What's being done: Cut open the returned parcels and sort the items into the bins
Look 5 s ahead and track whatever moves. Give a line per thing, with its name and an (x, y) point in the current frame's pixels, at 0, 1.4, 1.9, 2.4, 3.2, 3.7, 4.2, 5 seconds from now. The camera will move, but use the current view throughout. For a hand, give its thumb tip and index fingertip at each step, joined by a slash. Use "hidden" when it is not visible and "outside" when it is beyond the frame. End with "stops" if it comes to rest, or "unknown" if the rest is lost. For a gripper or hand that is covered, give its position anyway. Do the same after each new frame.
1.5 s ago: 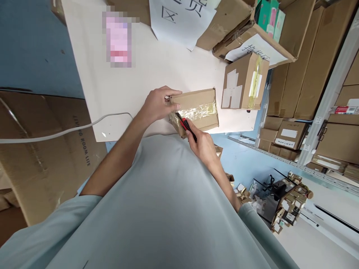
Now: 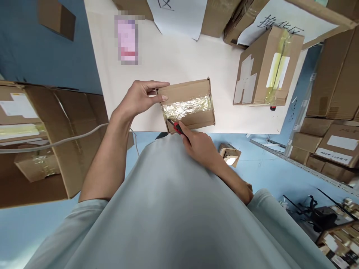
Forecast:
red and black utility knife: (179, 129) (224, 116) (214, 108) (217, 120) (217, 129) (219, 117) (236, 109) (224, 104)
left hand: (172, 98)/(169, 87) (205, 106)/(207, 101) (204, 109)/(212, 104) (209, 114)/(215, 107) (204, 110)/(212, 106) (204, 108)/(209, 105) (175, 113)/(159, 82) (172, 115)/(167, 88)
right hand: (184, 137)/(179, 122) (224, 125)/(226, 105) (217, 122)/(218, 99) (217, 135)/(218, 113) (222, 143)/(220, 123) (221, 132)/(220, 111) (235, 117)/(238, 106) (207, 116)/(203, 104)

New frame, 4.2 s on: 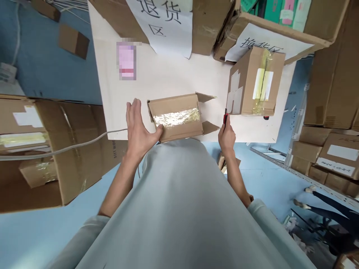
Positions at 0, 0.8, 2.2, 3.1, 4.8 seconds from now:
small taped cardboard box: (177, 118) (178, 119) (179, 114) (170, 111) (181, 113)
red and black utility knife: (225, 120) (216, 115) stops
left hand: (163, 125)/(146, 98) (160, 127)/(155, 102) (156, 121)/(156, 102) (160, 117)/(143, 95) unknown
right hand: (225, 127)/(228, 116) (193, 127)/(191, 116) (184, 128)/(182, 114) (201, 123)/(201, 108) (205, 120)/(207, 117)

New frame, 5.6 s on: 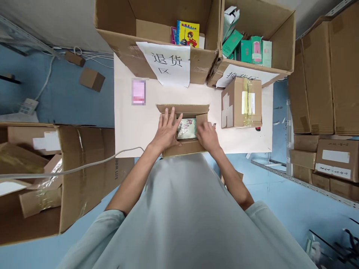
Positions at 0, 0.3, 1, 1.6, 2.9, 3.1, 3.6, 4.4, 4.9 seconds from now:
small taped cardboard box: (183, 130) (184, 130) (186, 134) (183, 127) (180, 130) (179, 130) (175, 130) (180, 132) (180, 134)
light green book: (187, 129) (187, 129) (187, 129) (187, 129) (188, 120) (186, 122) (182, 125) (181, 121) (205, 135)
white plastic packing wrap: hidden hidden hidden hidden hidden hidden hidden (180, 131) (221, 118)
left hand: (182, 144)/(183, 115) (183, 140)/(182, 130) (171, 136)/(166, 133) (185, 142)/(180, 140) (197, 136)/(200, 134) (196, 137)/(198, 137) (196, 140)/(198, 138) (175, 123)/(180, 127) (204, 121)/(215, 117)
right hand: (198, 134)/(196, 128) (194, 133)/(191, 133) (207, 141)/(205, 128) (203, 141)/(198, 112) (203, 143)/(195, 114) (202, 144)/(195, 114) (200, 144)/(193, 115) (196, 146)/(196, 115) (204, 132)/(208, 122)

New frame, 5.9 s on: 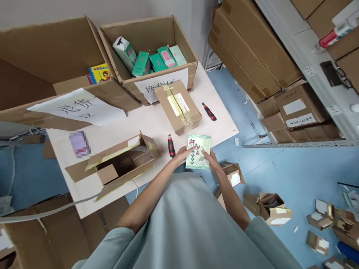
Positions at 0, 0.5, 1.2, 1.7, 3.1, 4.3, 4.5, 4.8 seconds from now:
small taped cardboard box: (119, 166) (119, 166) (124, 165) (113, 153) (99, 139) stops
light green book: (198, 152) (192, 149) (190, 149) (190, 149) (193, 148) (195, 145) (195, 146) (181, 151)
white plastic packing wrap: hidden hidden hidden hidden hidden (174, 151) (161, 151) (145, 154)
right hand: (201, 149)/(201, 145) (194, 143)/(197, 142) (142, 159)/(152, 146) (132, 140)/(142, 134) (200, 153)/(202, 152) (201, 147)/(203, 151) (195, 148)/(200, 148) (162, 145)/(170, 128)

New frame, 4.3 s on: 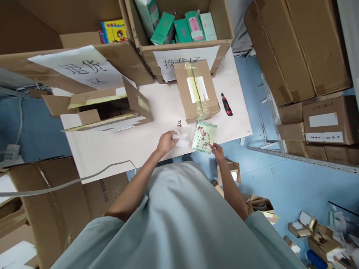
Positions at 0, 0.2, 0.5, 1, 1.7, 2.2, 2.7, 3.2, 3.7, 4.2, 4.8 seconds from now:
light green book: (204, 137) (203, 138) (190, 142) (190, 142) (190, 142) (198, 139) (202, 138) (201, 143) (130, 123) (25, 115) outside
white plastic packing wrap: (182, 139) (169, 137) (154, 138) (96, 112) (114, 115) hidden hidden hidden hidden hidden hidden
left hand: (176, 139)/(179, 136) (162, 137)/(163, 134) (146, 138)/(149, 134) (92, 118)/(94, 108) (100, 132)/(100, 125) (174, 145)/(179, 140) (196, 148)/(195, 143) (190, 139)/(189, 142) (123, 134)/(138, 127) (43, 138)/(73, 122) (17, 137)/(28, 110)
right hand: (210, 142)/(210, 145) (203, 141)/(208, 142) (173, 132)/(185, 116) (101, 115)/(102, 110) (113, 113)/(122, 109) (197, 134)/(199, 132) (207, 145)/(208, 146) (208, 146)/(208, 151) (150, 135)/(163, 133) (80, 119)/(103, 104) (14, 113)/(46, 108)

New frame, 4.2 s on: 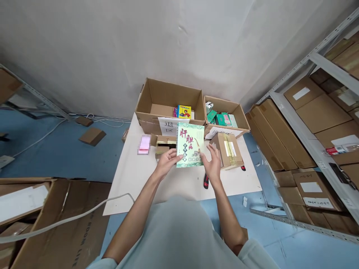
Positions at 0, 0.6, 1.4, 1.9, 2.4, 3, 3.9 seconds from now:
light green book: (190, 146) (185, 144) (194, 142) (209, 149) (214, 150) (220, 153) (206, 148)
left hand: (186, 157)/(182, 152) (181, 154)/(179, 143) (196, 148)/(193, 145) (213, 158)/(210, 151) (209, 153)/(202, 150) (206, 151)/(208, 147) (197, 148)/(190, 149)
right hand: (201, 152)/(203, 147) (192, 145)/(192, 144) (197, 149)/(200, 139) (213, 149)/(210, 148) (225, 150)/(217, 147) (229, 156)/(225, 149) (217, 152)/(218, 158)

